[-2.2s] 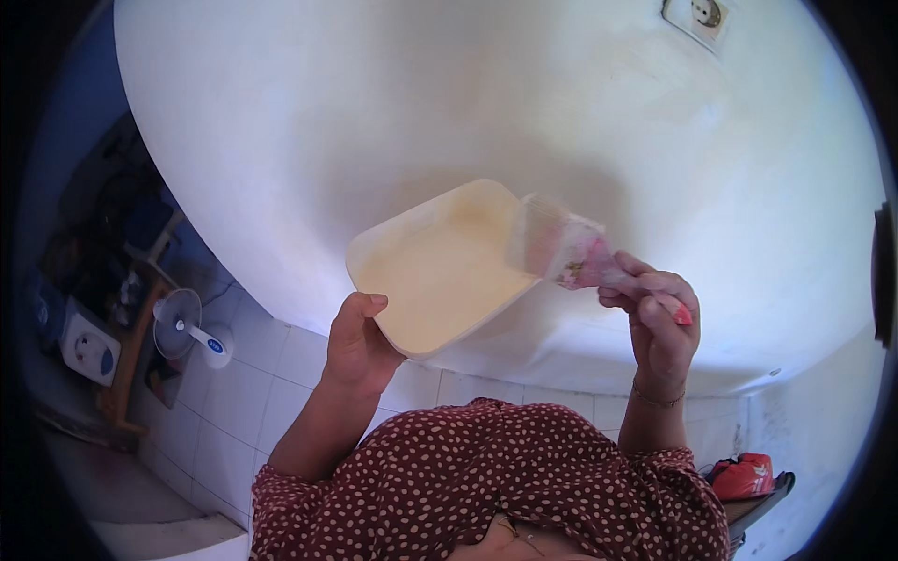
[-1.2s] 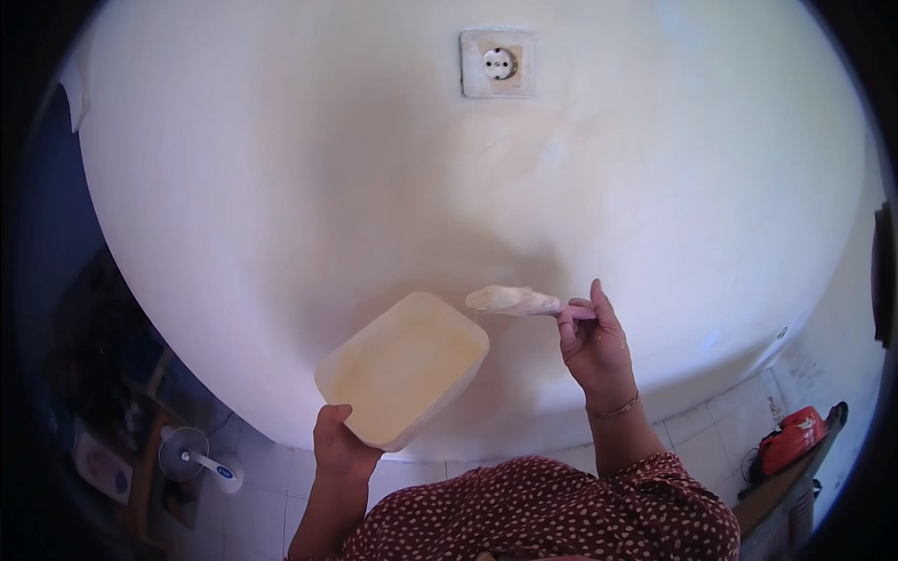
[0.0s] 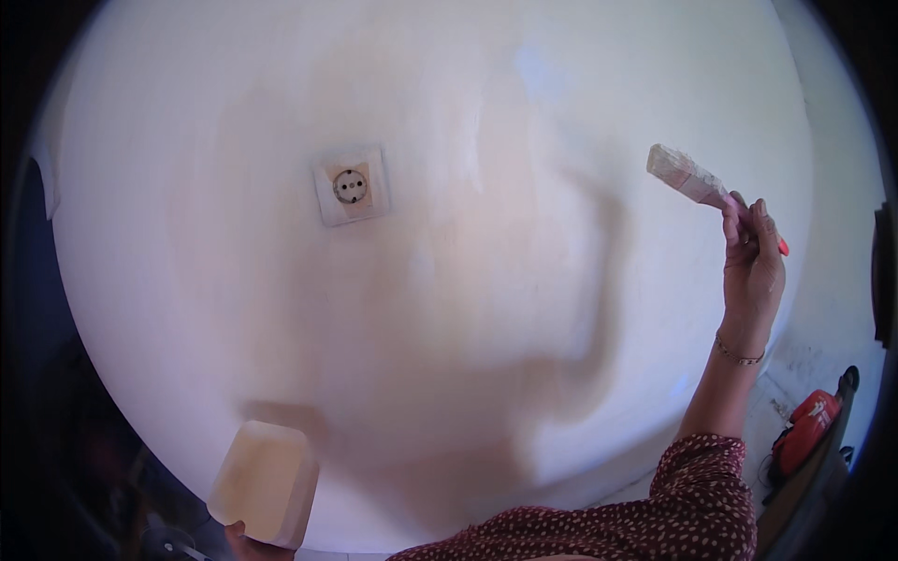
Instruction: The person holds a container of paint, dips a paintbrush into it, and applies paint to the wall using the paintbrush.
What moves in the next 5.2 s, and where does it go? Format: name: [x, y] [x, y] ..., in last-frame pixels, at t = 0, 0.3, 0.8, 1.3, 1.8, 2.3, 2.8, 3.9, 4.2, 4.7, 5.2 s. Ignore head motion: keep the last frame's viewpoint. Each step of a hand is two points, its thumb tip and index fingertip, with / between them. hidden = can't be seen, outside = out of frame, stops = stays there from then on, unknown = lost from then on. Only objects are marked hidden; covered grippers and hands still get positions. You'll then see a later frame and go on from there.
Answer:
rectangular plastic paint container: [264, 484] [241, 477] hidden hidden hidden [194, 493] [171, 460] [197, 463] [204, 456] [204, 467] [199, 467]
paintbrush with red-tipped handle: [713, 194] [724, 134] [693, 145] [653, 262] [567, 330] [576, 369] [583, 401] [558, 353] [698, 86] [616, 397] [670, 89]
left hand: [234, 519]/[245, 497] [211, 510]/[222, 490] unknown
right hand: [758, 206]/[746, 211] [772, 146]/[757, 146] [751, 150]/[739, 155] [704, 242]/[696, 252] [575, 306]/[584, 321] [601, 42]/[605, 63] [588, 385]/[595, 403] [567, 341]/[573, 353] [661, 57]/[659, 66] [625, 377]/[629, 384] [641, 61]/[642, 71]

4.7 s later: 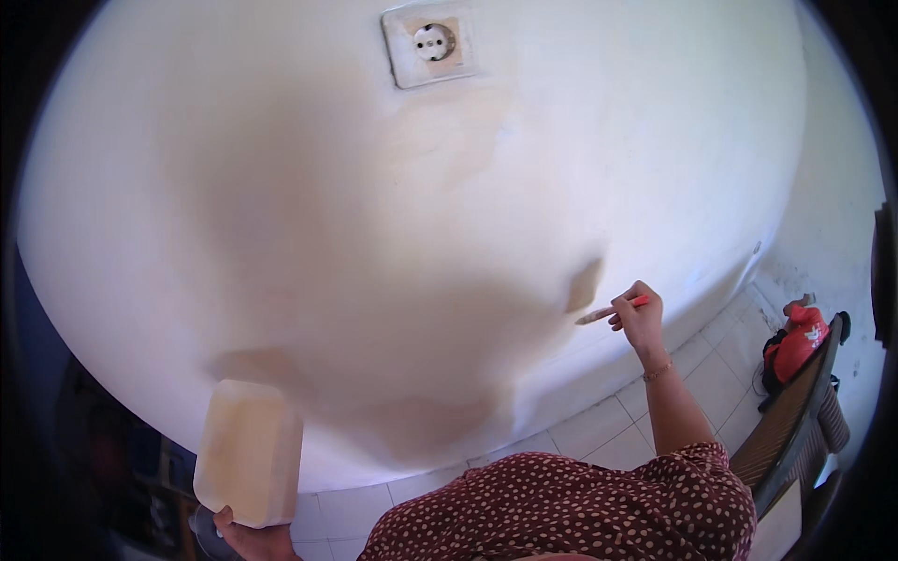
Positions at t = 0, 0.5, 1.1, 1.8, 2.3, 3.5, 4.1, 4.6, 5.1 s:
paintbrush with red-tipped handle: [610, 310] [674, 4] [588, 287] [489, 305] [457, 1] [505, 181] [600, 116] [537, 266] [491, 315]
right hand: [620, 291]/[623, 298] outside [596, 280]/[602, 288] [492, 300]/[488, 302] outside [512, 188]/[519, 198] [623, 131]/[615, 128] [549, 269]/[546, 268] [497, 310]/[497, 314]

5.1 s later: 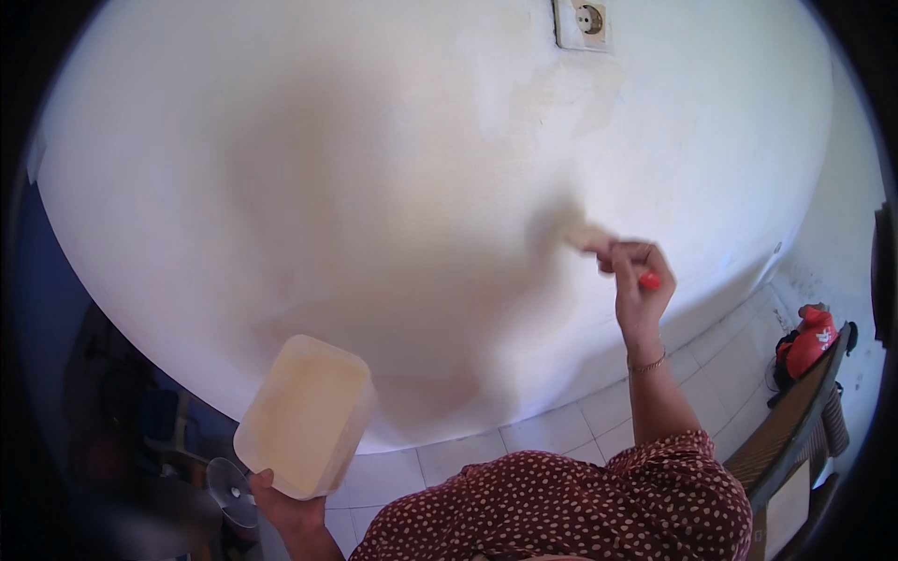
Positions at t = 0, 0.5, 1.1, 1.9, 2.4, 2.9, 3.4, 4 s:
paintbrush with red-tipped handle: [609, 252] [541, 252] [523, 96] [491, 16] [523, 281] outside [618, 112] [512, 243]
left hand: [263, 469]/[272, 428] [264, 466]/[275, 424] [270, 462]/[280, 419] [273, 458]/[284, 417] [274, 457]/[286, 416] [274, 458]/[287, 417] [273, 457]/[287, 415] [275, 462]/[287, 423]
right hand: [616, 247]/[614, 251] [550, 245]/[552, 253] [524, 102]/[540, 118] [499, 34]/[510, 41] [522, 274]/[536, 281] outside [637, 118]/[629, 106] [524, 272]/[516, 276]

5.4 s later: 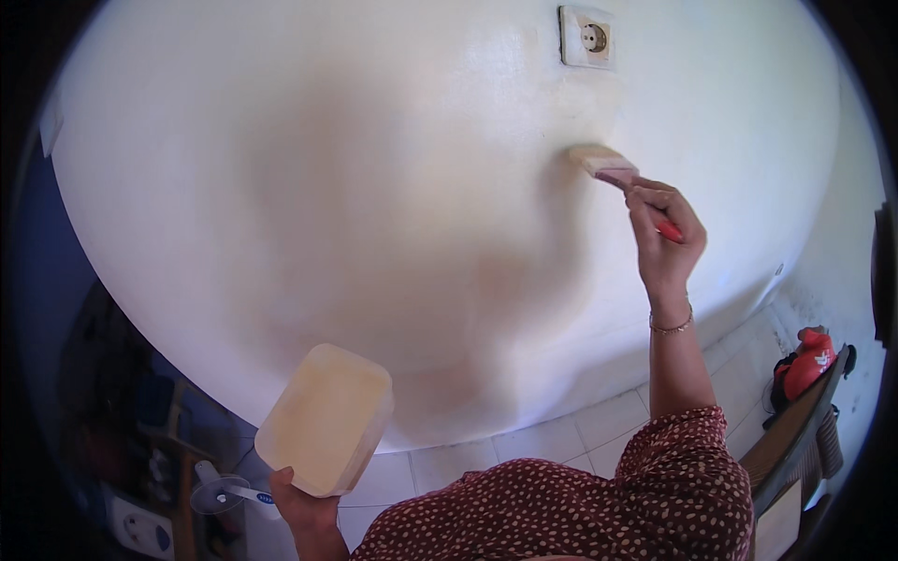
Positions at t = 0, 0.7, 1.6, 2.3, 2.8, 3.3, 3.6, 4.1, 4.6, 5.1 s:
paintbrush with red-tipped handle: [627, 187] [596, 112] [623, 213] [685, 81] [673, 166] [686, 194] [658, 259] outside [615, 260] [625, 204]
right hand: [629, 194]/[628, 187] [616, 137]/[614, 130] [639, 220]/[639, 215] [695, 86]/[697, 99] [686, 156]/[690, 163] [698, 192]/[701, 202] [669, 246]/[672, 254] outside [624, 241]/[632, 250] [640, 209]/[643, 223]

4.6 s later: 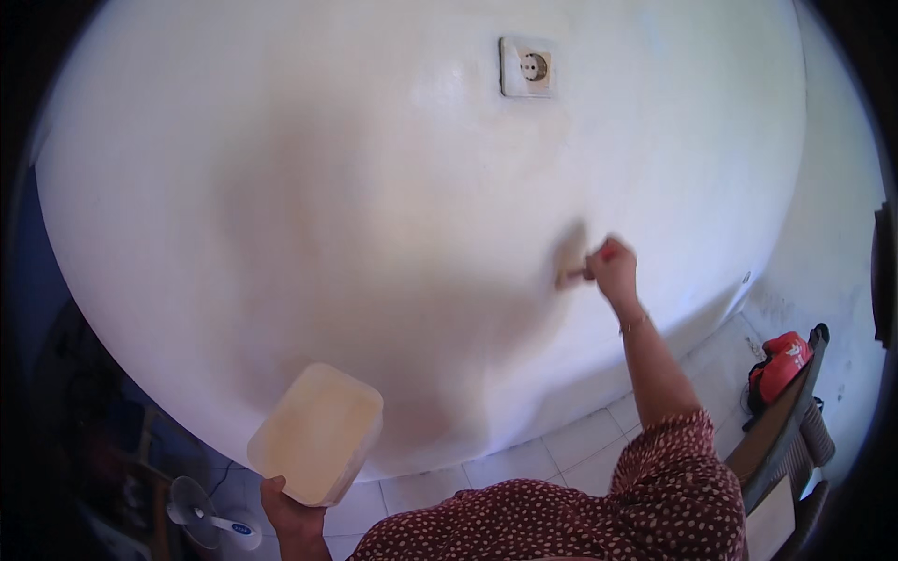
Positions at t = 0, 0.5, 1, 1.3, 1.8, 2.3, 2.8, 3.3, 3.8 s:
rectangular plastic paint container: [316, 433] [319, 431] [336, 431] [335, 434] [338, 434] [337, 433] [329, 432] stops
paintbrush with red-tipped handle: [584, 271] [592, 217] [622, 134] [620, 214] [581, 203] [567, 227] [567, 47] [572, 319] [563, 38]
right hand: [591, 253]/[599, 260] [605, 220]/[609, 232] [635, 146]/[638, 155] [632, 209]/[633, 219] [590, 186]/[596, 199] [571, 213]/[579, 228] [590, 47]/[588, 56] [577, 300]/[579, 301] [567, 64]/[558, 38]

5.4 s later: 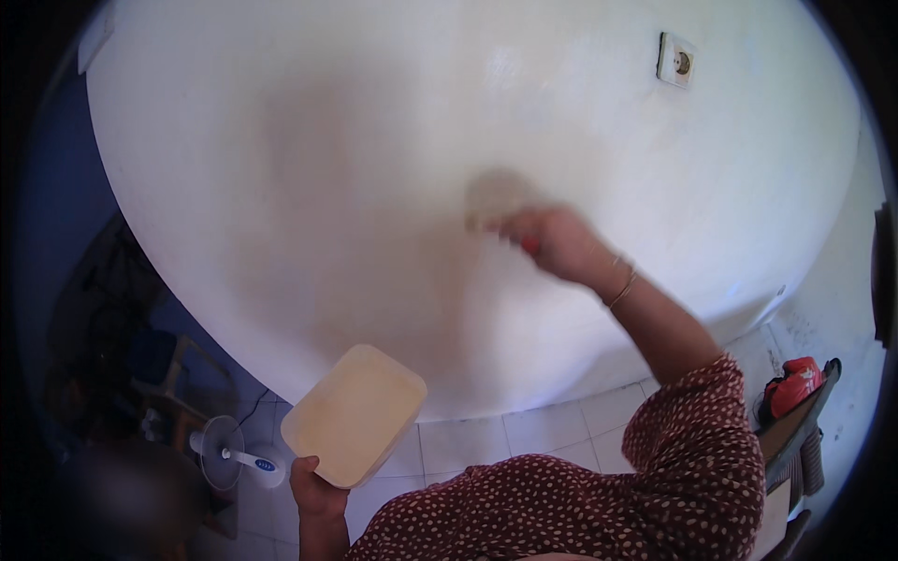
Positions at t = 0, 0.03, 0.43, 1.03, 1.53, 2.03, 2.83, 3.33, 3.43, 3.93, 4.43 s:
paintbrush with red-tipped handle: [501, 229] [503, 199] [509, 122] [534, 63] [499, 331] [653, 169] [560, 253] [589, 142] [570, 225] [580, 40] [518, 293]
right hand: [522, 237]/[497, 230] [525, 210]/[501, 201] [526, 173]/[510, 159] [547, 95]/[532, 81] [507, 347]/[500, 345] [681, 167]/[673, 168] [563, 242]/[571, 251] [593, 147]/[601, 158] [567, 230]/[570, 240] [580, 48]/[584, 49] [512, 293]/[510, 287]

